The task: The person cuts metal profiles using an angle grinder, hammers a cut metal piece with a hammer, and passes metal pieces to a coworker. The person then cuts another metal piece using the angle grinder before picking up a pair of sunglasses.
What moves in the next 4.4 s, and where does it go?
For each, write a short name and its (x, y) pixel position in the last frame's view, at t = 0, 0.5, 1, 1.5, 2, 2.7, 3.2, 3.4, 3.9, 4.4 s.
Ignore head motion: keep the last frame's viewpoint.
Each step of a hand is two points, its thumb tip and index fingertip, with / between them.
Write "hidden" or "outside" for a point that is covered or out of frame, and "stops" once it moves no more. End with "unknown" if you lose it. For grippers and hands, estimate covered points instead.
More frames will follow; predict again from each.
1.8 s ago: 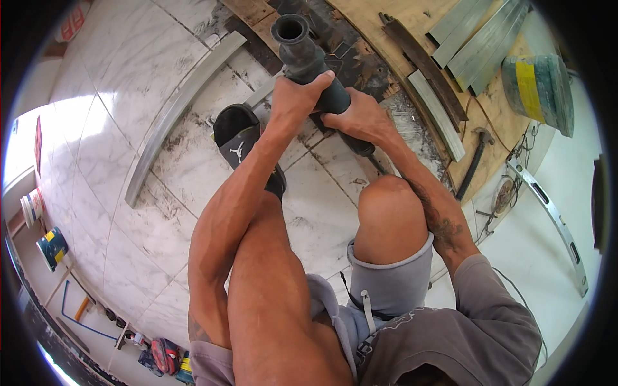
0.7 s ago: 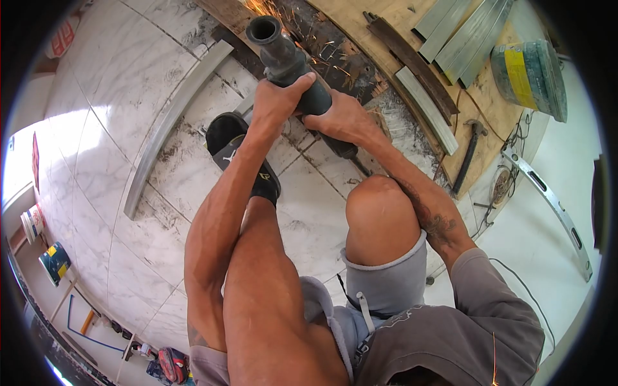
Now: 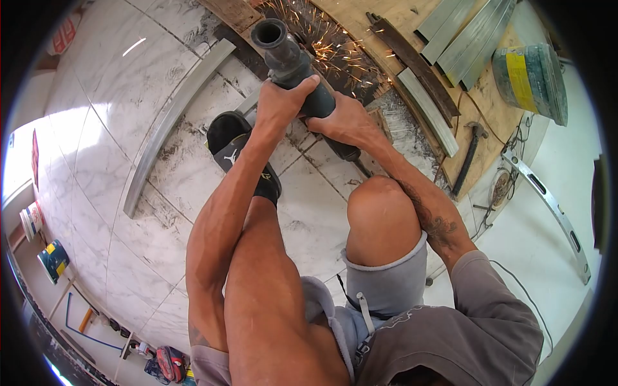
angle grinder: (306, 86) (309, 83) (312, 83) (319, 72) (345, 62) (388, 24) (369, 11) (364, 7) (356, 8) (360, 4)
short rectangular metal tube: (246, 104) (246, 104) (246, 104) (246, 104) (246, 104) (270, 82) (217, 44) (205, 60) (208, 53) (213, 55)
left hand: (317, 81)/(307, 79) (318, 73)/(308, 80) (316, 76)/(308, 85) (329, 71)/(287, 77) (345, 72)/(311, 73) (266, 103)/(254, 83) (216, 72)/(204, 66) (214, 75)/(207, 72) (217, 69)/(210, 59) (223, 68)/(227, 60)
right hand: (313, 124)/(325, 111) (314, 122)/(326, 109) (312, 126)/(327, 110) (308, 113)/(335, 97) (322, 110)/(352, 98) (374, 56)/(395, 50) (358, 38)/(381, 32) (352, 33)/(378, 29) (346, 35)/(376, 27) (351, 42)/(378, 32)

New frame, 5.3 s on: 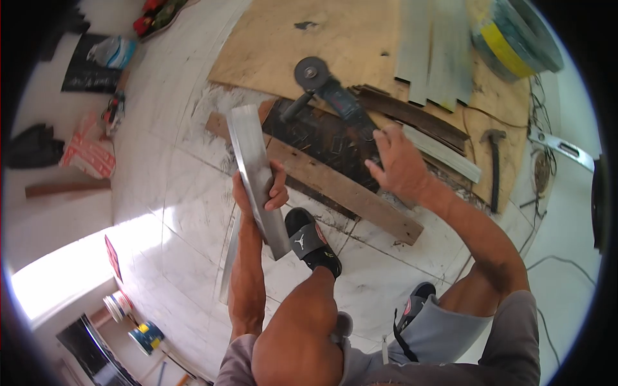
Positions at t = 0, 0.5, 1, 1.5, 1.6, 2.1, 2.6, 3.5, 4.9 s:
right hand: (369, 164)/(378, 133) (451, 358)/(473, 330) unknown

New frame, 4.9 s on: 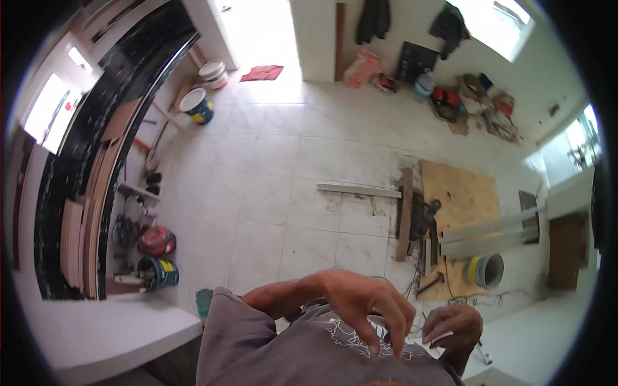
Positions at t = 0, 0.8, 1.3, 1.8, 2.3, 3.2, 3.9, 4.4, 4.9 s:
left hand: (371, 355)/(394, 354) (243, 67)/(247, 74) (196, 60)/(205, 60) (179, 49)/(187, 48) (187, 33)/(194, 31) (135, 66)/(142, 60) (125, 77)/(127, 74) (113, 134)/(114, 136) (110, 94)/(115, 86)
right hand: (431, 348)/(426, 340) (272, 58)/(272, 57) (228, 61)/(229, 57) (204, 61)/(205, 65) (210, 51)/(210, 53) (172, 78)/(170, 79) (179, 96)/(182, 96) (184, 101)/(185, 102) (161, 99)/(162, 101)

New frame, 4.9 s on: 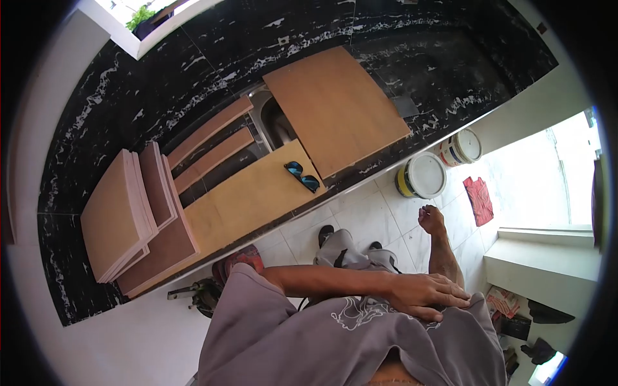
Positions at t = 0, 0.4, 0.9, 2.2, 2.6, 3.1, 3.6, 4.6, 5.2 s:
black sunglasses with blue lenses: (302, 176) (302, 176) (302, 176) (305, 177) (311, 181) (328, 181) (429, 228) (490, 302) (506, 304)
left hand: (439, 316)/(463, 301) (414, 296)/(437, 279) (287, 180)/(280, 162) (291, 174)/(293, 162) (295, 178)/(293, 164) (318, 169)/(317, 153) (429, 217)/(429, 204) (492, 296)/(497, 300) (514, 290)/(513, 292)
right hand: (427, 207)/(424, 206) (400, 196)/(402, 197) (398, 225)/(397, 227) (412, 275)/(412, 277) (411, 265)/(409, 268) (402, 234)/(402, 232) (420, 238)/(426, 236) (490, 304)/(488, 301) (511, 300)/(508, 299)

